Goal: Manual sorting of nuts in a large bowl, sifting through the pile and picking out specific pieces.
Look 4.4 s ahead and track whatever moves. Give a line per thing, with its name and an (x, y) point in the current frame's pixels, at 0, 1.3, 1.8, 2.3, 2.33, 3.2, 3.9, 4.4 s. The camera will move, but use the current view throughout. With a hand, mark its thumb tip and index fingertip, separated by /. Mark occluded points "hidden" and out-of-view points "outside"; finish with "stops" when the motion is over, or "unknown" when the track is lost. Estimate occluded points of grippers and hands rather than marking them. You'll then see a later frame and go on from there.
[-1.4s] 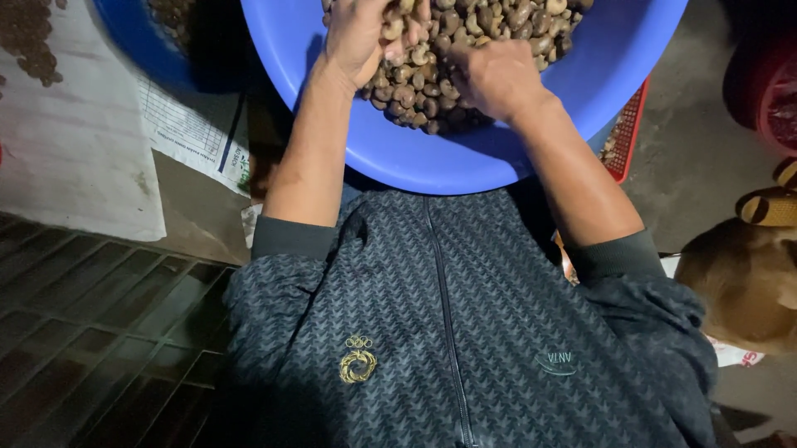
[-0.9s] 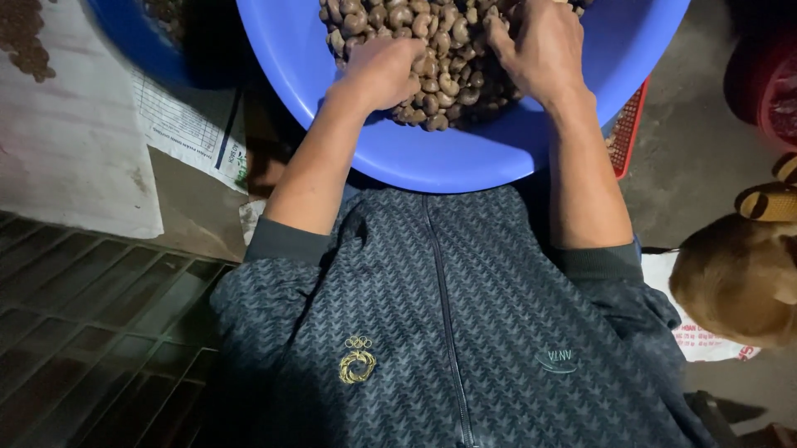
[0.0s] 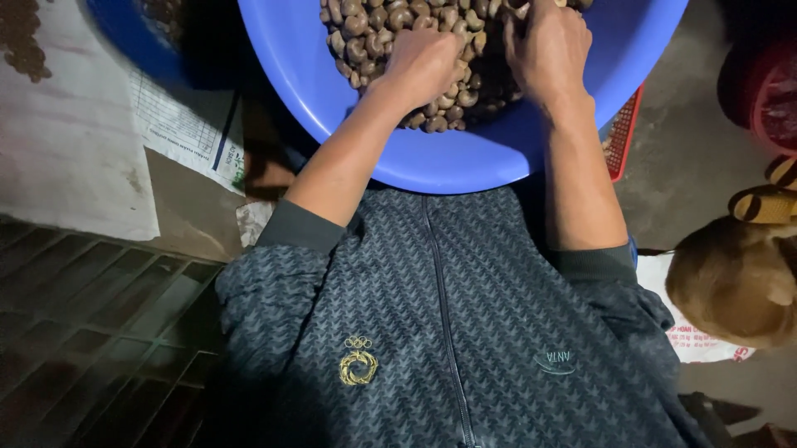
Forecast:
left hand: (447, 71)/(441, 64) outside (423, 17)/(420, 6) (428, 44)/(431, 40) (427, 44)/(431, 40) (446, 73)/(446, 73) (443, 28)/outside (451, 14)/(455, 5)
right hand: (514, 21)/(525, 10) (506, 36)/(511, 20) (486, 63)/(487, 49) (471, 86)/(486, 66) (470, 85)/(487, 65) outside/(594, 8) (520, 16)/(537, 1) outside/(556, 4)

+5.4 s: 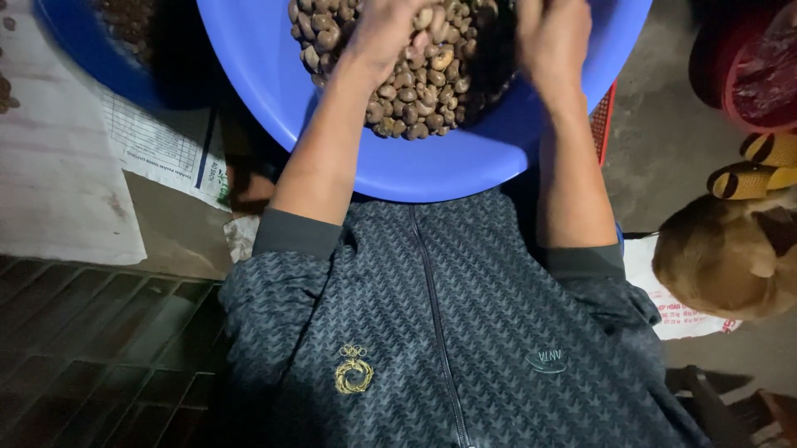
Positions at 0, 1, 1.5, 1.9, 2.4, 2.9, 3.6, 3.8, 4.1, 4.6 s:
small handful of cashew nuts: (427, 22) hidden hidden hidden (413, 6) hidden hidden hidden hidden hidden
left hand: outside/(457, 10) outside/(449, 8) outside (456, 1)/outside outside outside outside outside (511, 1)/outside outside

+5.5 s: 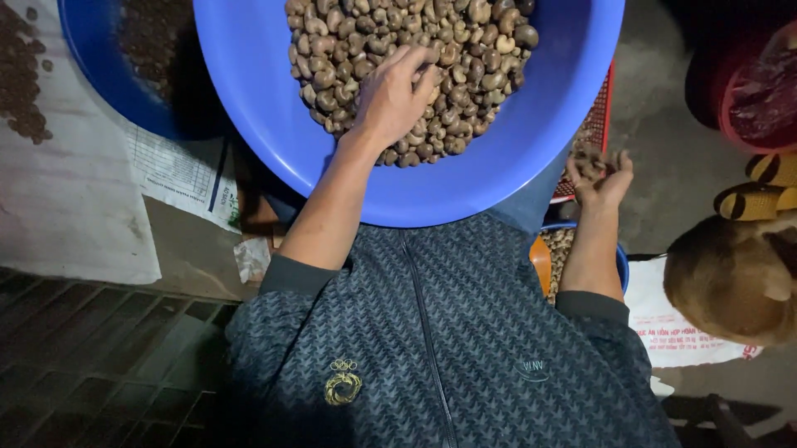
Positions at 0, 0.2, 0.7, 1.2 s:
left hand: (431, 70)/(435, 57) (441, 72)/(451, 57) (449, 77)/(454, 67) (447, 71)/(452, 73)
right hand: (625, 153)/(605, 149) (595, 142)/(582, 140) (608, 111)/(616, 92) (577, 82)/(557, 55)

